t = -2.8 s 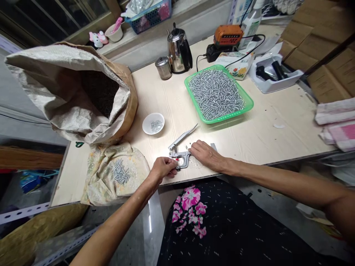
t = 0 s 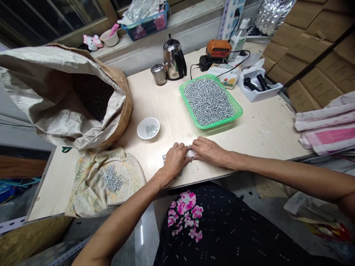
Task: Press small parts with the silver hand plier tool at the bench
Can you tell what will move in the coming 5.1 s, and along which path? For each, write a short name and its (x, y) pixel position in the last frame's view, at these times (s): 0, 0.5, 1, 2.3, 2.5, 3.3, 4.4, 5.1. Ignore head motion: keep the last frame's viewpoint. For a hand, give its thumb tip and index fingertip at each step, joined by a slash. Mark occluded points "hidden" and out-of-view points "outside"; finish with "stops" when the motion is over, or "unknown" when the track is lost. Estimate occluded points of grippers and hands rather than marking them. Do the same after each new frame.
silver hand press pliers: (186, 157) (175, 161) (173, 162) (173, 164) (174, 164) (175, 164) (177, 167) (179, 168)
small metal pin: hidden hidden hidden hidden (161, 171) (170, 173) (171, 178) (173, 179)
left hand: (192, 157)/(188, 152) (171, 169)/(165, 176) (146, 151)/(146, 154) (122, 168)/(125, 169) (159, 171)/(159, 172) (169, 173)/(169, 176) (172, 177)/(170, 182) (174, 178)/(172, 182)
right hand: (192, 157)/(192, 152) (187, 163)/(187, 161) (186, 161)/(188, 164) (185, 164)/(188, 166) (188, 162)/(190, 166) (189, 161)/(191, 166) (181, 145)/(183, 148) (185, 166)/(179, 149)

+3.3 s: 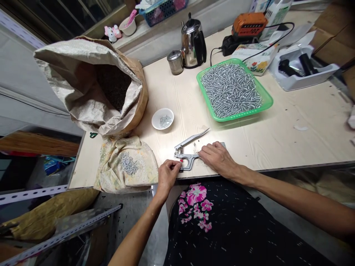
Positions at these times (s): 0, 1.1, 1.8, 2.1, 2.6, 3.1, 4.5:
silver hand press pliers: (187, 155) (189, 158) (191, 159) (192, 160) (194, 158) (202, 155) (182, 159)
left hand: (181, 163)/(181, 166) (183, 167)/(182, 172) (185, 168)/(183, 172) (185, 168)/(183, 173) (195, 166)/(193, 155) (205, 164)/(206, 145) (175, 167)/(172, 174)
right hand: (202, 153)/(204, 159) (195, 137)/(196, 139) (198, 158)/(193, 141) (203, 164)/(192, 143) (202, 161)/(194, 148) (212, 164)/(210, 147) (193, 158)/(195, 161)

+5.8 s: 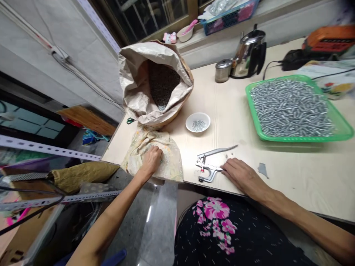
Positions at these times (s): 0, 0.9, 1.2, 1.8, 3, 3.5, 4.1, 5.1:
left hand: (163, 155)/(164, 158) (205, 171)/(202, 174) (208, 173)/(201, 178) stops
right hand: (224, 170)/(225, 174) (227, 166)/(228, 171) (226, 167)/(227, 171) (215, 167)/(216, 165) (227, 175)/(221, 149) (229, 174)/(225, 154) (228, 168)/(225, 150) (230, 176)/(230, 159)

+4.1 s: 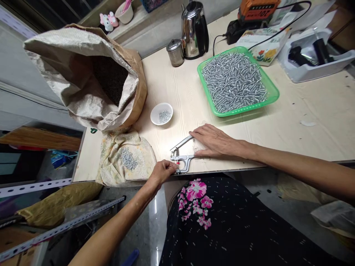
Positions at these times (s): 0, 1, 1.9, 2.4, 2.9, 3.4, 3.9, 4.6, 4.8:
silver hand press pliers: (184, 157) (185, 156) (196, 151) (194, 151) (180, 148) (176, 156) (177, 157) (188, 146) (188, 148)
small metal pin: (178, 166) (178, 166) hidden hidden hidden hidden (160, 164) (145, 119) hidden
left hand: (179, 166)/(177, 171) (179, 165)/(177, 170) (200, 158)/(202, 145) (197, 152)/(196, 152) (196, 161)/(195, 146) (208, 179)/(200, 159) (160, 165)/(163, 163) (142, 120)/(142, 116) (126, 140)/(129, 140)
right hand: (195, 153)/(190, 136) (198, 160)/(196, 144) (204, 158)/(203, 145) (200, 151)/(203, 150) (198, 155)/(193, 138) (186, 135)/(188, 137) (186, 158)/(186, 158) (200, 149)/(196, 148) (198, 153)/(196, 152)

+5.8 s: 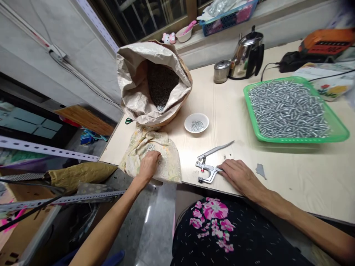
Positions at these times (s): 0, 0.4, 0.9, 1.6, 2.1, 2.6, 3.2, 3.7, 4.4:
silver hand press pliers: (209, 166) (211, 163) (210, 163) (210, 165) (210, 165) (210, 165) (210, 165) (218, 162) (223, 166)
left hand: (160, 156)/(162, 159) (181, 166)/(183, 168) (202, 169)/(199, 171) (204, 174)/(201, 175) (203, 174)/(202, 177) (202, 174)/(201, 177) (204, 170)/(203, 170) (220, 170)/(222, 150) (225, 170)/(223, 169)
right hand: (220, 171)/(219, 171) (221, 167)/(222, 168) (225, 166)/(221, 169) (223, 166)/(221, 170) (218, 172)/(218, 164) (222, 173)/(215, 146) (222, 169)/(221, 157) (232, 173)/(227, 153) (228, 170)/(234, 171)

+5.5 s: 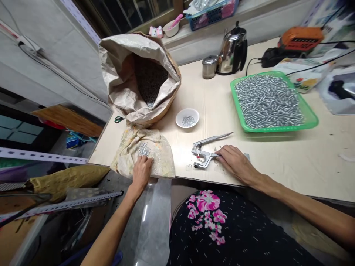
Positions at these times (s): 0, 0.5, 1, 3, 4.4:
silver hand press pliers: (205, 152) (207, 146) (205, 134) (210, 158) (206, 158)
small metal pin: hidden (178, 155) (190, 156) hidden (202, 164)
left hand: (152, 162)/(154, 162) (176, 156)/(176, 156) (188, 157)/(189, 157) unknown
right hand: (218, 157)/(216, 157) (221, 148)/(219, 149) (217, 136)/(216, 138) (189, 92)/(192, 88) (226, 162)/(220, 164)

